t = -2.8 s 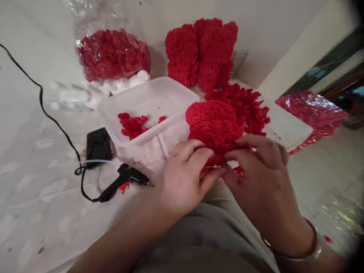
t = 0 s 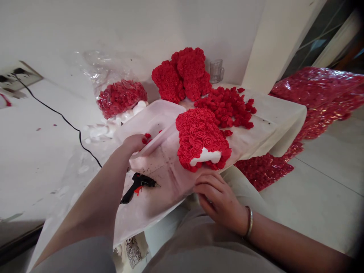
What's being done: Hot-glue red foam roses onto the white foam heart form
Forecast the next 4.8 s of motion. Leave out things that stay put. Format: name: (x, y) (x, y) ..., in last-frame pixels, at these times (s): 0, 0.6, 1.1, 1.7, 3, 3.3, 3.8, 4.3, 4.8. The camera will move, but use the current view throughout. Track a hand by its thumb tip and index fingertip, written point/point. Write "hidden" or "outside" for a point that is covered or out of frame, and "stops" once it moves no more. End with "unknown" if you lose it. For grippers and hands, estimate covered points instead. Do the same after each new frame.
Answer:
black hot glue gun: (138, 184) (138, 184) (138, 184) (143, 185) (141, 183) (142, 184) (142, 183) (146, 178) (151, 174)
red foam rose: hidden (137, 145) (177, 196) (185, 194) (184, 190) (184, 191) (183, 190) (189, 188) (214, 165)
left hand: (152, 139)/(147, 140) (143, 145)/(140, 139) (174, 193)/(177, 184) (141, 195)/(135, 187) (141, 193)/(129, 194) (141, 193)/(130, 196) (139, 193)/(130, 195) (146, 187)/(136, 186) (153, 181)/(146, 177)
right hand: (201, 192)/(193, 194) (196, 194)/(188, 195) (179, 196)/(173, 190) (181, 196)/(180, 191) (181, 194)/(183, 190) (181, 195)/(183, 191) (181, 194)/(183, 190) (187, 192)/(189, 188) (212, 168)/(215, 167)

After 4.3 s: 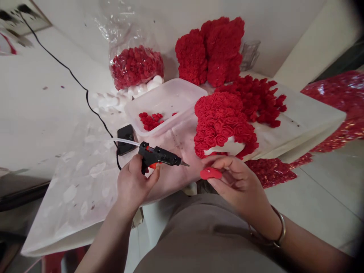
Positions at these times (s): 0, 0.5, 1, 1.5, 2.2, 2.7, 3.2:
rose-covered white foam form: (224, 127) (224, 127) (225, 123) (223, 122) (222, 122) (225, 118) (227, 118)
black hot glue gun: (157, 156) (159, 154) (165, 146) stops
red foam rose: (210, 174) (239, 155) (237, 148) (234, 144) (230, 139) hidden hidden
left hand: (155, 165)/(145, 163) (161, 161)/(152, 156) (217, 147)/(213, 136) (215, 141)/(218, 139) (218, 140)/(220, 138) (232, 131)/(236, 122) (235, 128)/(238, 119)
right hand: (207, 176)/(212, 173) (237, 157)/(240, 157) (236, 151)/(236, 150) (233, 145)/(237, 145) (231, 142)/(240, 147) (238, 136)/(246, 142) (242, 135)/(250, 136)

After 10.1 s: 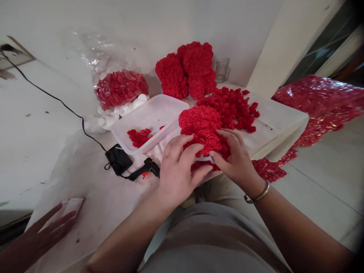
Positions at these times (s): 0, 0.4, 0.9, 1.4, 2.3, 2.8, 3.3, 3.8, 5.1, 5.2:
left hand: (208, 164)/(201, 149) (202, 151)/(203, 149) (201, 150)/(199, 144) (202, 151)/(201, 144) (156, 171)/(159, 168) (129, 175)/(132, 173) (124, 154)/(128, 152) (149, 145)/(147, 142) (180, 197)/(184, 188) (181, 198)/(185, 188)
right hand: (209, 152)/(215, 132) (207, 152)/(215, 132) (206, 152)/(215, 133) (224, 145)/(223, 132) (203, 150)/(200, 148) (210, 156)/(205, 144) (179, 207)/(175, 211) (182, 199)/(179, 204) (189, 194)/(184, 194) (189, 194)/(183, 191)

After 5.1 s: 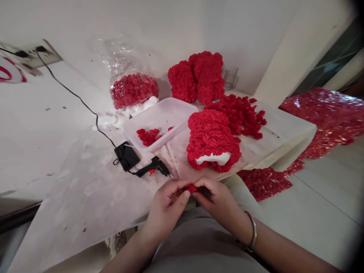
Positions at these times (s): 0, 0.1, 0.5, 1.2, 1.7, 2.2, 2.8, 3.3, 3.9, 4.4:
black hot glue gun: (155, 166) (155, 166) (155, 166) (157, 166) (149, 164) (162, 169) (161, 169) (161, 169) (152, 165) (158, 164)
red foam rose: (191, 189) (191, 188) (195, 188) (198, 197) (198, 197) (201, 199) (201, 198) (201, 195) (212, 185) (229, 167)
left hand: (189, 191)/(192, 185) (189, 193)/(193, 184) (172, 185)/(173, 175) (156, 173)/(151, 168) (147, 174)/(139, 173) (156, 177)/(148, 175) (156, 176)/(145, 179) (155, 175)/(143, 181) (151, 171)/(144, 169) (156, 164)/(151, 157)
right hand: (196, 191)/(192, 191) (196, 191)/(191, 187) (199, 189)/(193, 188) (203, 196)/(199, 200) (204, 195)/(199, 199) (207, 196)/(205, 204) (207, 195)/(206, 203) (207, 194)/(204, 199) (219, 185)/(219, 189) (235, 169)/(233, 171)

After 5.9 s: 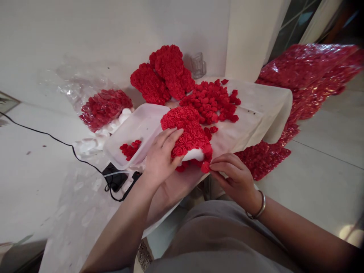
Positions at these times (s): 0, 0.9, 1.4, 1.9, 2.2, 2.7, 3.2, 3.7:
rose-covered white foam form: (187, 138) (186, 156) (189, 159) (189, 158) (189, 157) (188, 157) (186, 156) (178, 161)
red foam rose: (205, 167) (231, 159) (221, 161) (217, 160) (215, 159) (212, 160) (213, 158) (201, 174)
left hand: (181, 151)/(182, 130) (169, 147)/(162, 127) (172, 149)/(164, 129) (173, 151)/(165, 130) (173, 150)/(165, 129) (173, 149)/(164, 128) (169, 150)/(161, 130) (159, 164)/(150, 143)
right hand: (212, 170)/(209, 170) (235, 162)/(240, 162) (220, 161)/(226, 161) (223, 157)/(221, 161) (222, 156)/(217, 158) (218, 164)/(213, 165) (226, 161)/(220, 155) (205, 185)/(203, 181)

